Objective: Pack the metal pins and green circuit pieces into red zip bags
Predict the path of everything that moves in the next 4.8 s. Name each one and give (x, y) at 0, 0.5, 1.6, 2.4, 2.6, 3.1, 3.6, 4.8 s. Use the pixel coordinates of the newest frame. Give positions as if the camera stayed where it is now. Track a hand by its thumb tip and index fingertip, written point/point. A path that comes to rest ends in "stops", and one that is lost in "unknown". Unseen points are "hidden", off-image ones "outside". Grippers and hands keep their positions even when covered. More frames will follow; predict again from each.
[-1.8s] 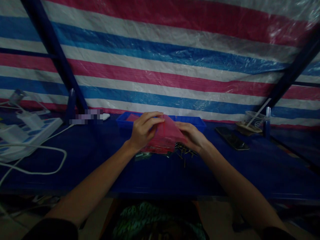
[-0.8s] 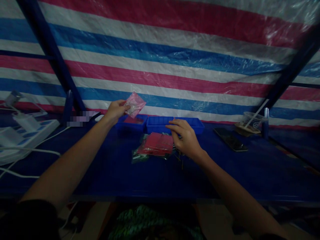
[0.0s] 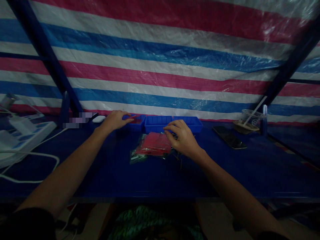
red zip bag with small parts: (134, 119) (127, 121) stops
red zip bag with small parts: (156, 141) (156, 141) (159, 141) (163, 123) (159, 124) (157, 132) (158, 126) (153, 133)
left hand: (133, 119)/(131, 118) (136, 121)/(132, 123) (156, 130)/(157, 130) (148, 116)/(155, 127) (154, 123)/(157, 125) (150, 127)/(156, 127) (160, 134)/(168, 133) (148, 118)/(157, 126)
right hand: (166, 132)/(162, 131) (160, 149)/(160, 139) (169, 132)/(166, 128) (180, 120)/(176, 122) (173, 128)/(170, 128) (172, 121)/(166, 131) (171, 127)/(168, 125) (171, 133)/(161, 132)

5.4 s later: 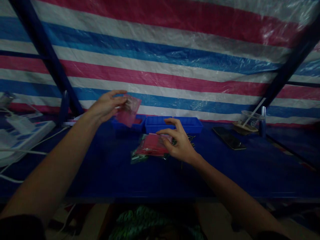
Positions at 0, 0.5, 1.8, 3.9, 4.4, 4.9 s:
red zip bag with small parts: (128, 111) hidden (134, 121) stops
red zip bag with small parts: (155, 143) (155, 143) (154, 143) (157, 133) (156, 134) (157, 129)
right hand: (164, 139)/(156, 136) (163, 138)/(160, 132) (161, 147)/(162, 143) (167, 134)/(167, 135) (167, 135)/(167, 136) (168, 131)/(167, 132)

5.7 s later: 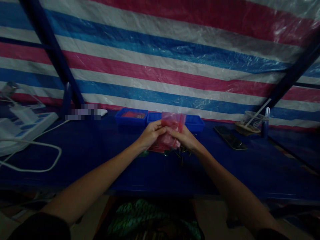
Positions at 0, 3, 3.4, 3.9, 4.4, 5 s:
red zip bag with small parts: (172, 129) hidden (130, 114) stops
red zip bag with small parts: hidden (155, 140) (155, 140) (157, 139) (157, 128) (156, 116)
right hand: (169, 127)/(165, 125) (162, 139)/(161, 135) (163, 141)/(163, 131) (170, 135)/(163, 127) (165, 130)/(166, 130) (166, 127)/(165, 130)

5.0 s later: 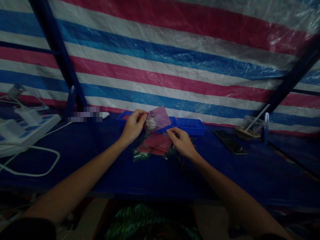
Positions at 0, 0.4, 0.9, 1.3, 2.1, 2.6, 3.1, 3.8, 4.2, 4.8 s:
red zip bag with small parts: (158, 119) (175, 128) (161, 136) (168, 123) (165, 132) (160, 127) (137, 111) (133, 117) stops
left hand: (148, 116)/(149, 116) (167, 141)/(172, 139) (159, 123)/(162, 126) (164, 138)/(172, 132) (158, 138)/(168, 134) (155, 117)/(163, 126) (134, 110)/(136, 104) (140, 116)/(136, 103) (147, 121)/(146, 119) (160, 141)/(162, 139)
right hand: (168, 131)/(167, 134) (173, 127)/(171, 127) (169, 143)/(160, 134) (174, 126)/(171, 129) (174, 127)/(168, 131) (174, 133)/(167, 131) (161, 142)/(162, 129) (161, 145)/(163, 131) (160, 152)/(161, 139) (171, 137)/(168, 136)

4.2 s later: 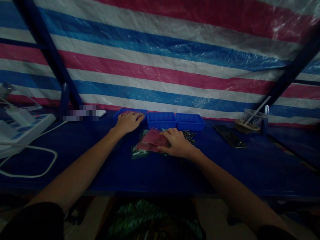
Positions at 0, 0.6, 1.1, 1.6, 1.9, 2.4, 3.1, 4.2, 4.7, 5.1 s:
red zip bag with small parts: (155, 138) (160, 140) (163, 137) (164, 126) (159, 124) (160, 120) (173, 120) (161, 123) (175, 117) (163, 132)
left hand: (144, 117)/(143, 116) (157, 138)/(160, 136) (159, 139)/(161, 140) (157, 122)/(157, 121) (154, 118)/(155, 115) (153, 119)/(152, 121) (162, 129)/(162, 130) (156, 118)/(159, 121) (171, 140)/(175, 130) (158, 120)/(160, 118)
right hand: (158, 149)/(159, 135) (169, 133)/(167, 132) (168, 131)/(166, 133) (162, 132)/(161, 131) (167, 126)/(169, 127) (170, 124)/(170, 127) (173, 122)/(175, 121) (166, 132)/(160, 130) (174, 122)/(171, 123) (168, 137)/(162, 130)

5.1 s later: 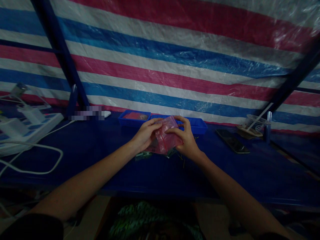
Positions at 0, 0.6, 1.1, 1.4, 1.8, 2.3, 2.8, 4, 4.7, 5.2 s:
red zip bag with small parts: (166, 135) (173, 117) (162, 123) (136, 105) (139, 116) (138, 113) (131, 107) (140, 117) stops
left hand: (162, 122)/(164, 121) (173, 141)/(177, 136) (168, 128)/(172, 126) (134, 106)/(136, 103) (136, 116)/(136, 114) (133, 114)/(134, 115) (129, 107)/(128, 107) (140, 119)/(138, 119) (141, 121)/(138, 121) (133, 118)/(135, 117)
right hand: (172, 139)/(166, 133) (178, 125)/(178, 123) (171, 136)/(163, 131) (165, 139)/(163, 134) (164, 140)/(163, 136) (156, 155)/(155, 147) (157, 153)/(155, 147) (157, 153)/(155, 148) stops

